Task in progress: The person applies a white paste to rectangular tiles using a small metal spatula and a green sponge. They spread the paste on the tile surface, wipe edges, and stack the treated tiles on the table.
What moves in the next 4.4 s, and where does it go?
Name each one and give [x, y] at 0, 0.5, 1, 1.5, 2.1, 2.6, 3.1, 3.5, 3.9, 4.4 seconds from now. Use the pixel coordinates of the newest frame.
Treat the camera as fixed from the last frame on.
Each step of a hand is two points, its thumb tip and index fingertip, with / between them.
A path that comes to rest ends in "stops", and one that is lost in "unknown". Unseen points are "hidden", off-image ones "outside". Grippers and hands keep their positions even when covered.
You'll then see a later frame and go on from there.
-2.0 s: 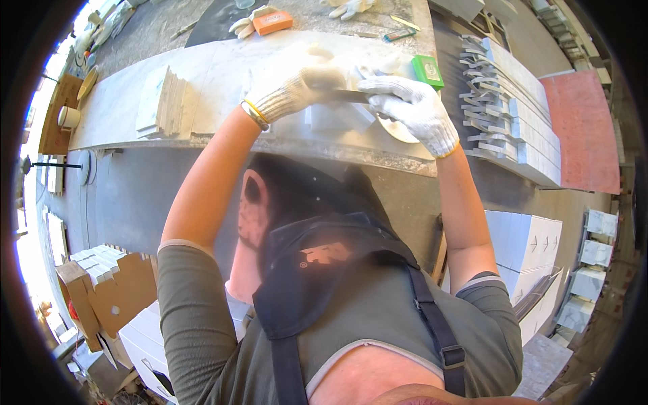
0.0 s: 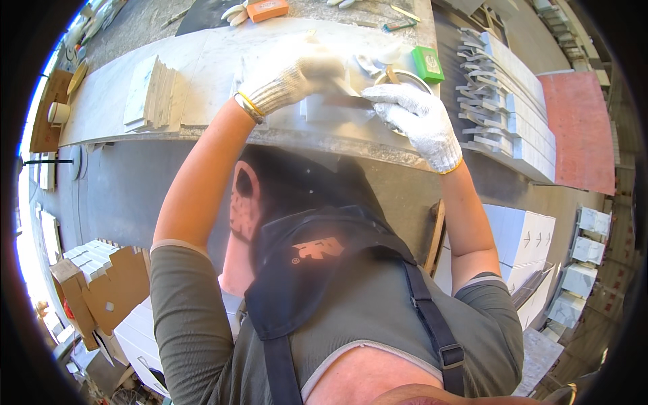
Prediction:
long flat metal scraper blade: [351, 101] [359, 93] [371, 92] [373, 90] [385, 90] [369, 87] [357, 88] [378, 115] [363, 105] [366, 120]
rectangular white marble tile: [332, 99] [331, 98] [334, 97] [333, 98] [335, 97] [335, 95] [330, 97] [328, 115] stops
left hand: [326, 85]/[335, 73] [329, 93]/[338, 76] [329, 92]/[339, 75] [329, 90]/[338, 75] [333, 94]/[341, 76] [332, 91]/[340, 75] [327, 90]/[337, 77] [325, 138]/[333, 116] [324, 133]/[321, 84] [326, 135]/[325, 84]
right hand: [381, 111]/[368, 95] [377, 113]/[373, 92] [387, 119]/[386, 94] [387, 122]/[388, 95] [393, 120]/[397, 93] [381, 112]/[381, 93] [369, 113]/[368, 93] [393, 137]/[390, 118] [381, 123]/[375, 102] [384, 140]/[381, 123]

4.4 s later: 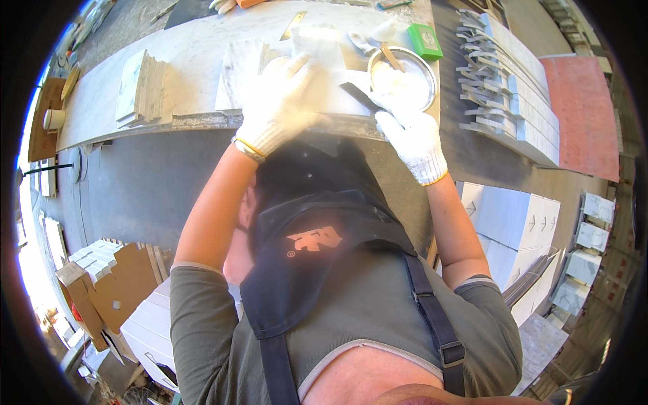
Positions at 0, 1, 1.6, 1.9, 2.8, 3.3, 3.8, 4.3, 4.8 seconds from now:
long flat metal scraper blade: [361, 98] [367, 95] [363, 93] [354, 90] [355, 87] [358, 86] [355, 98] [357, 105] [366, 96]
right hand: [381, 118]/[378, 101] [375, 114]/[374, 96] [373, 113]/[372, 96] [369, 108]/[366, 93] [371, 108]/[357, 81] [375, 108]/[365, 85] [376, 116]/[368, 96] [376, 122]/[367, 104] [380, 119]/[376, 99]

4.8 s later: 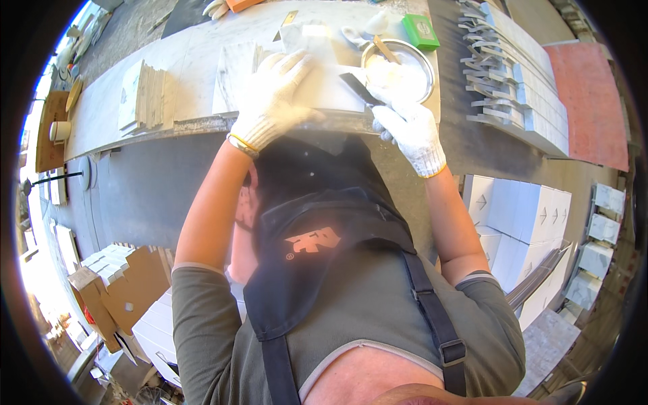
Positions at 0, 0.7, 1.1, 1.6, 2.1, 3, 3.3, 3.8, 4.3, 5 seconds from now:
long flat metal scraper blade: [360, 90] [353, 90] [364, 131] [382, 90] [370, 86] [367, 90] [353, 92] [313, 100] [333, 109] [379, 113]
short dark metal spatula: [386, 51] [386, 51] [386, 51] [386, 51] [386, 51] [386, 51] [386, 51] [386, 51] [378, 40] [406, 90]
left hand: [314, 112]/[311, 57] [312, 112]/[311, 58] [313, 111]/[310, 58] [311, 114]/[311, 57] [308, 113]/[310, 56] [314, 106]/[307, 54] [354, 137]/[349, 122] [330, 128]/[335, 134] [337, 139]/[340, 136] [376, 140]/[374, 124]
right hand: [376, 114]/[372, 93] [371, 103]/[373, 94] [379, 140]/[379, 136] [402, 110]/[398, 101] [388, 107]/[385, 92] [392, 114]/[383, 98] [371, 134]/[367, 100] [401, 53]/[406, 41] [378, 45]/[382, 37] [413, 101]/[408, 81]

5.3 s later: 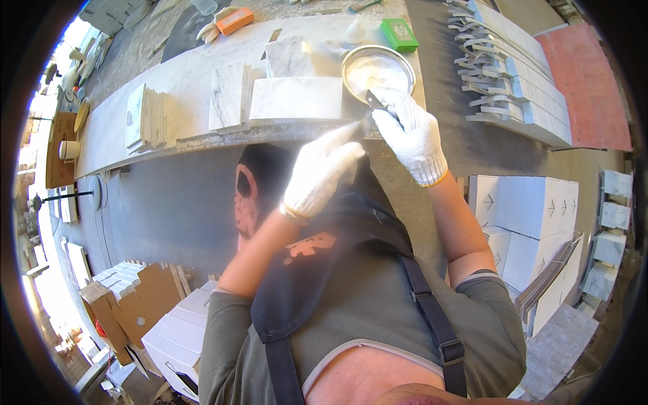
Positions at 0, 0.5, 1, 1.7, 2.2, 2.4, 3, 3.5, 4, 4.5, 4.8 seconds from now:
long flat metal scraper blade: [361, 127] [357, 130] [349, 139] [358, 137] [351, 138] [352, 137] [352, 138] [363, 137] [364, 136] [367, 136] [358, 124]
short dark metal spatula: [375, 100] [366, 112] [373, 114] [367, 113] [372, 116] [375, 115] [374, 116] [375, 116] [380, 113] [383, 124] [387, 109]
left hand: [358, 150]/[356, 129] [356, 151]/[353, 133] [357, 153]/[356, 142] [356, 156]/[358, 148] [353, 155]/[355, 146] [352, 154]/[354, 146] [352, 154]/[354, 148] [358, 158]/[361, 152] [358, 159]/[363, 141] [358, 160]/[361, 138] [352, 150]/[353, 129]
right hand: [375, 120]/[372, 96] [372, 125]/[369, 103] [366, 135]/[359, 114] [372, 133]/[365, 112] [365, 143]/[356, 123] [364, 144]/[353, 125] [364, 141]/[354, 123] [382, 129]/[379, 105] [385, 127]/[385, 101] [375, 138]/[367, 119] [391, 125]/[392, 105]

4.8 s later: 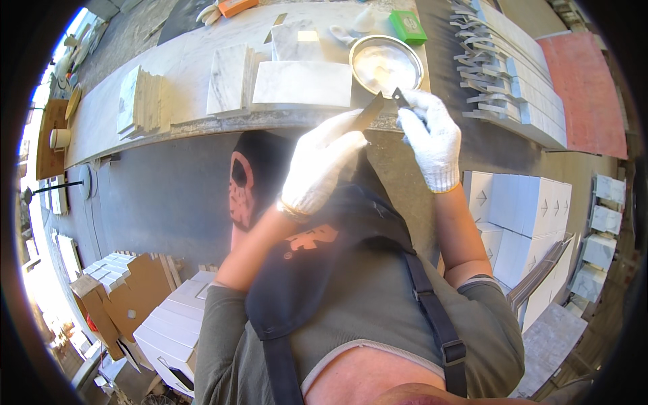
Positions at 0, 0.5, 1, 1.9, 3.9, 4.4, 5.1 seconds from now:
long flat metal scraper blade: [369, 113] [369, 123] [362, 124] [356, 125] [369, 125] [366, 126] [370, 116]
short dark metal spatula: [400, 99] [377, 101] [370, 112] hidden [386, 99] [380, 105] [402, 93]
left hand: [363, 139]/[362, 118] [365, 146]/[363, 125] [361, 146]/[358, 124] [358, 143]/[356, 126] [359, 139]/[362, 134] [356, 141]/[358, 134] [350, 139]/[353, 134]
right hand: [401, 116]/[403, 97] [379, 122]/[376, 101] [381, 120]/[377, 100] [371, 126]/[369, 106] [388, 111]/[387, 90] [377, 126]/[372, 103] [406, 107]/[402, 85]

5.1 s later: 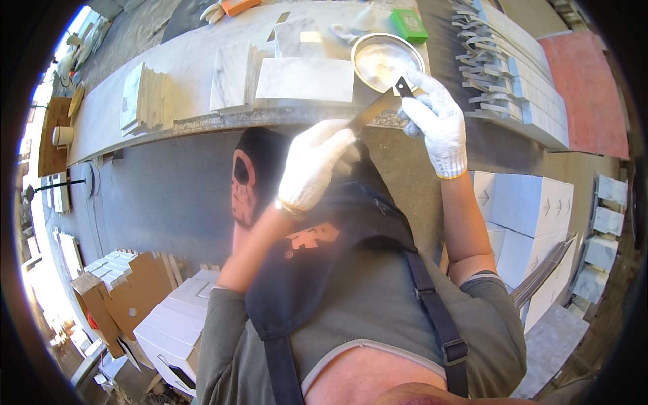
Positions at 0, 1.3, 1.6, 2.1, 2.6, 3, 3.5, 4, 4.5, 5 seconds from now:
long flat metal scraper blade: [372, 111] [362, 122] [360, 121] [356, 124] [369, 113] [375, 123] [333, 120] [352, 114] [382, 108] [424, 107]
short dark metal spatula: [403, 89] [384, 94] [374, 95] [381, 100] [387, 97] [403, 71] [417, 47] [405, 49] stops
left hand: [351, 134]/[354, 130] [350, 137]/[354, 126] [349, 138]/[352, 126] [351, 138]/[354, 126] [352, 132]/[356, 122] [355, 139]/[357, 130] [320, 143]/[327, 139] [337, 137]/[347, 141] [356, 134]/[358, 127] [296, 90]/[316, 67]
right hand: [407, 102]/[403, 81] [380, 117]/[379, 93] [376, 116]/[374, 94] [372, 126]/[367, 104] [386, 119]/[386, 85] [377, 140]/[369, 106] [417, 58]/[418, 48] [432, 63]/[443, 40] [381, 112]/[368, 107] [420, 112]/[410, 111]

